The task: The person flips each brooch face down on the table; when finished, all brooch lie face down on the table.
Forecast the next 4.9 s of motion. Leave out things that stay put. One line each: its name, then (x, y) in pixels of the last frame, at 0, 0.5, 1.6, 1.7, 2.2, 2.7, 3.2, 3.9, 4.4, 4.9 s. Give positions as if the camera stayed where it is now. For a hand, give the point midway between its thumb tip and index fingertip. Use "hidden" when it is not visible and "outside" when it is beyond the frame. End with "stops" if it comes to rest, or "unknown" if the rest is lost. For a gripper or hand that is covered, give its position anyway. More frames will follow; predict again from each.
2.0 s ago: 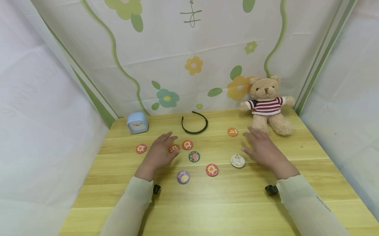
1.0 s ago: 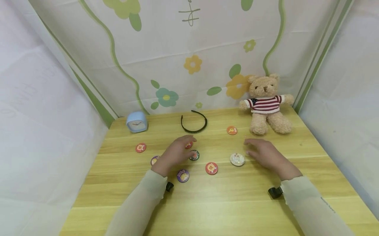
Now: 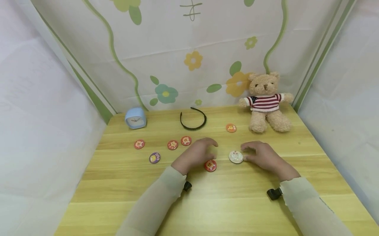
white round brooch: (236, 157) (236, 157) (236, 158) (236, 158) (239, 160) (244, 157) (244, 156) (249, 159) (256, 160) (263, 160)
left hand: (217, 152) (225, 155) (234, 160) (235, 160) (238, 162) (242, 158) (244, 154) (245, 161) (252, 163) (259, 162)
right hand: (244, 154) (243, 157) (241, 160) (241, 161) (243, 162) (248, 157) (251, 154) (255, 160) (260, 160) (267, 159)

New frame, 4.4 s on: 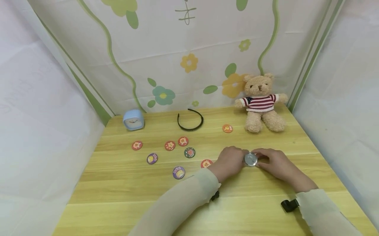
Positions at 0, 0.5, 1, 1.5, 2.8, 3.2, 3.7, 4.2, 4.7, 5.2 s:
white round brooch: (251, 159) (258, 159) (263, 160) (267, 160) (270, 161) stops
left hand: (247, 162) (254, 161) (260, 161) (264, 162) (269, 160) (270, 160) (266, 157) (235, 132) (230, 130) (231, 131)
right hand: (255, 159) (262, 158) (268, 159) (271, 159) (277, 160) stops

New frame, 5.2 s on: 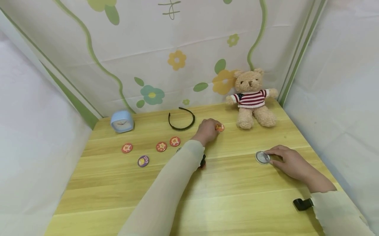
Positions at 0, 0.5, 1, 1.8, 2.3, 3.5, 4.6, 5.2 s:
orange round brooch: (220, 128) (222, 135) (225, 144) (235, 158) (238, 159) (241, 159) stops
left hand: (223, 129) (223, 136) (226, 146) (235, 160) (239, 159) (240, 160) (240, 155) (240, 156)
right hand: (269, 158) (268, 158) (268, 158) (269, 158) (269, 158) (247, 161) (246, 154) (245, 156)

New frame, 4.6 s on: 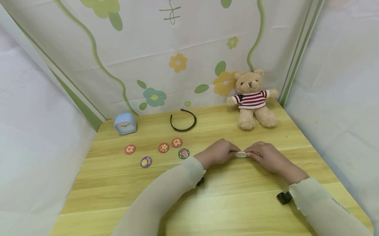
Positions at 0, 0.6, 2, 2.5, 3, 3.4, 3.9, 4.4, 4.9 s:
red round brooch: (202, 164) (202, 164) (202, 164) (202, 164) (202, 164) (201, 163) (208, 162) (217, 162) (221, 161)
left hand: (241, 154) (241, 156) (241, 160) (228, 160) (203, 161) (200, 164) (208, 163) (217, 163) (222, 162)

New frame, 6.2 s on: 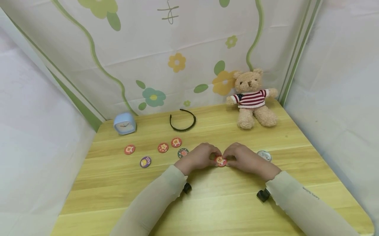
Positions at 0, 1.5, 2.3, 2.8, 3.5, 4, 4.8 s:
dark green round brooch: (183, 153) (183, 153) (183, 153) (183, 153) (183, 153) (184, 154) (193, 158)
left hand: (221, 162) (220, 157) (219, 162) (217, 159) (184, 153) (183, 155) (193, 159)

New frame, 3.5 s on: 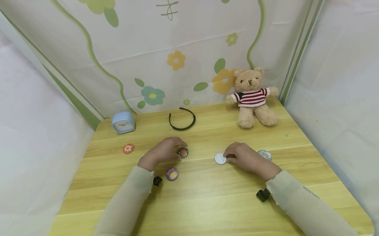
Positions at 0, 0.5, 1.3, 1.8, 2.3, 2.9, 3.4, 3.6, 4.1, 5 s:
dark green round brooch: (182, 152) (184, 153) (193, 157) (199, 160) (201, 160) (201, 160) (201, 160) (201, 160) (201, 158) (201, 157)
left hand: (183, 153) (183, 155) (192, 158) (199, 161) (201, 161) (200, 161) (200, 162) (200, 163) (199, 160) (198, 156)
right hand: (226, 160) (225, 159) (225, 159) (225, 159) (224, 155) (209, 162) (204, 163) (204, 163) (204, 159) (205, 158)

